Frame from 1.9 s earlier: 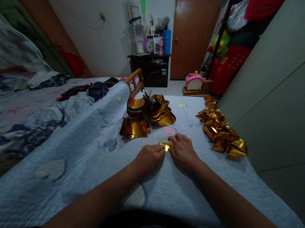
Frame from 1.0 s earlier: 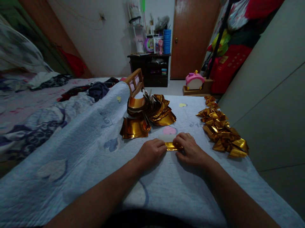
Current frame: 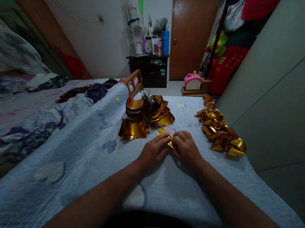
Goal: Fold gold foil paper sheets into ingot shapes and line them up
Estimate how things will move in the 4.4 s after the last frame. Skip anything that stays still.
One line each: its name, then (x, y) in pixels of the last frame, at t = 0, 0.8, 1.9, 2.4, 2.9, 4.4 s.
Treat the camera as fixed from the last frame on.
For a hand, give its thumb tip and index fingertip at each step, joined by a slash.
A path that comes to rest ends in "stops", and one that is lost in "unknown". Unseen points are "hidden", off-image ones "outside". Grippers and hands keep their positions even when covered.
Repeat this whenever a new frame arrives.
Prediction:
gold foil paper sheet with white backing: (170, 141) (169, 147) stops
left hand: (168, 149)/(172, 140) (168, 151)/(167, 152) stops
right hand: (171, 145)/(171, 145) (179, 147)/(173, 148) (173, 152)/(173, 154) (173, 151)/(173, 154) (173, 149)/(175, 153) (171, 150)/(173, 152)

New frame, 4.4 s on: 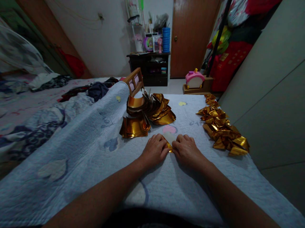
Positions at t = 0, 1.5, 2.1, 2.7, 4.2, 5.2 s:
gold foil paper sheet with white backing: (170, 145) (170, 145) (170, 140) (173, 135) (173, 150) (175, 154)
left hand: (169, 148)/(167, 149) (168, 149)/(166, 147) (168, 149)/(169, 128) (171, 143)/(168, 132) (172, 149)/(173, 143) (173, 153)/(177, 151)
right hand: (173, 148)/(174, 150) (176, 149)/(173, 142) (172, 150)/(172, 130) (171, 144)/(171, 131) (176, 141)/(176, 141) (177, 143)/(175, 142)

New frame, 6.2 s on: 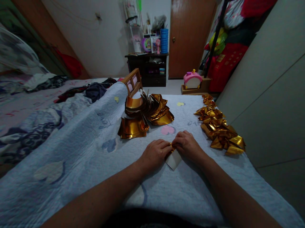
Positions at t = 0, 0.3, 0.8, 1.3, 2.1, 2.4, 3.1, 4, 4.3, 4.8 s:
right hand: (174, 144)/(171, 146) (174, 144)/(172, 147) (176, 145)/(172, 148) (176, 145)/(173, 147) (175, 145)/(174, 147) (175, 145)/(173, 148) (176, 147)/(174, 150) (180, 147)/(172, 149) (182, 146)/(175, 147) (183, 146)/(175, 148)

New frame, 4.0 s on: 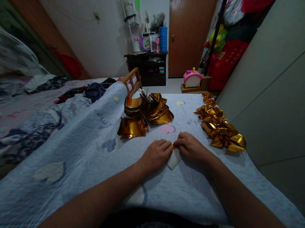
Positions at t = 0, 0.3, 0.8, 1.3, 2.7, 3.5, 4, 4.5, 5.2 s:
gold foil paper sheet with white backing: (174, 155) (175, 154) (175, 153) (175, 153) (175, 153) (172, 153) (171, 149) (171, 152) (169, 145)
left hand: (172, 154)/(174, 148) (171, 153)/(174, 148) (171, 153)/(174, 148) (171, 153)/(174, 148) (171, 153)/(173, 148) (169, 150)/(173, 144) (168, 145)/(167, 133) (169, 147)/(170, 137) (167, 143)/(168, 141)
right hand: (180, 146)/(172, 148) (181, 145)/(175, 146) (183, 145)/(175, 147) (184, 144)/(176, 147) (180, 141)/(176, 130) (176, 144)/(177, 145) (176, 140)/(178, 139) (172, 141)/(174, 146) (173, 136)/(173, 134)

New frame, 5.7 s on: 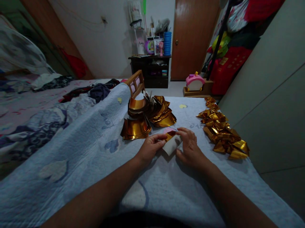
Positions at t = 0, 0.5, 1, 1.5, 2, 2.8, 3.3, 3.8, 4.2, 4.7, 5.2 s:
gold foil paper sheet with white backing: (171, 142) (168, 147) (169, 146) (168, 148) stops
left hand: (168, 142)/(168, 137) (169, 144)/(171, 140) (167, 150)/(172, 147) (166, 152)/(167, 153) (164, 153)/(166, 153) (165, 154)/(166, 153) (165, 154)/(166, 153) (167, 155)/(165, 153) (166, 154)/(165, 153) (163, 150)/(166, 154) (165, 154)/(166, 153)
right hand: (179, 148)/(174, 135) (171, 152)/(166, 152) (169, 157)/(168, 161) (170, 154)/(167, 155) (170, 152)/(170, 156) (170, 150)/(171, 154) (171, 150)/(171, 154) (171, 150)/(171, 150) (170, 150)/(170, 152) (169, 151)/(169, 153) (168, 152)/(169, 151)

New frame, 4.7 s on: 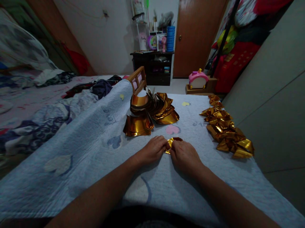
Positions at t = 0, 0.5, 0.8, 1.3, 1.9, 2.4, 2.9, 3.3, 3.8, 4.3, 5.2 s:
gold foil paper sheet with white backing: (170, 146) (169, 146) (171, 146) (173, 146) (174, 146) (173, 134) (173, 140) (175, 146) (174, 148) (176, 149) (178, 147)
left hand: (166, 147)/(168, 151) (167, 151)/(168, 150) (167, 151)/(168, 150) (167, 151)/(169, 150) (166, 151)/(171, 149) (173, 145)/(170, 138) (172, 147)/(165, 130) (170, 147)/(171, 144) (169, 148)/(173, 146) (175, 150)/(175, 146) (177, 154)/(178, 150)
right hand: (172, 148)/(171, 150) (171, 150)/(171, 148) (172, 149)/(174, 145) (183, 152)/(179, 145) (183, 142)/(181, 142) (176, 142)/(178, 131) (174, 145)/(175, 137) (176, 145)/(175, 137) (180, 139)/(178, 136) (184, 152)/(178, 143) (181, 145)/(178, 136)

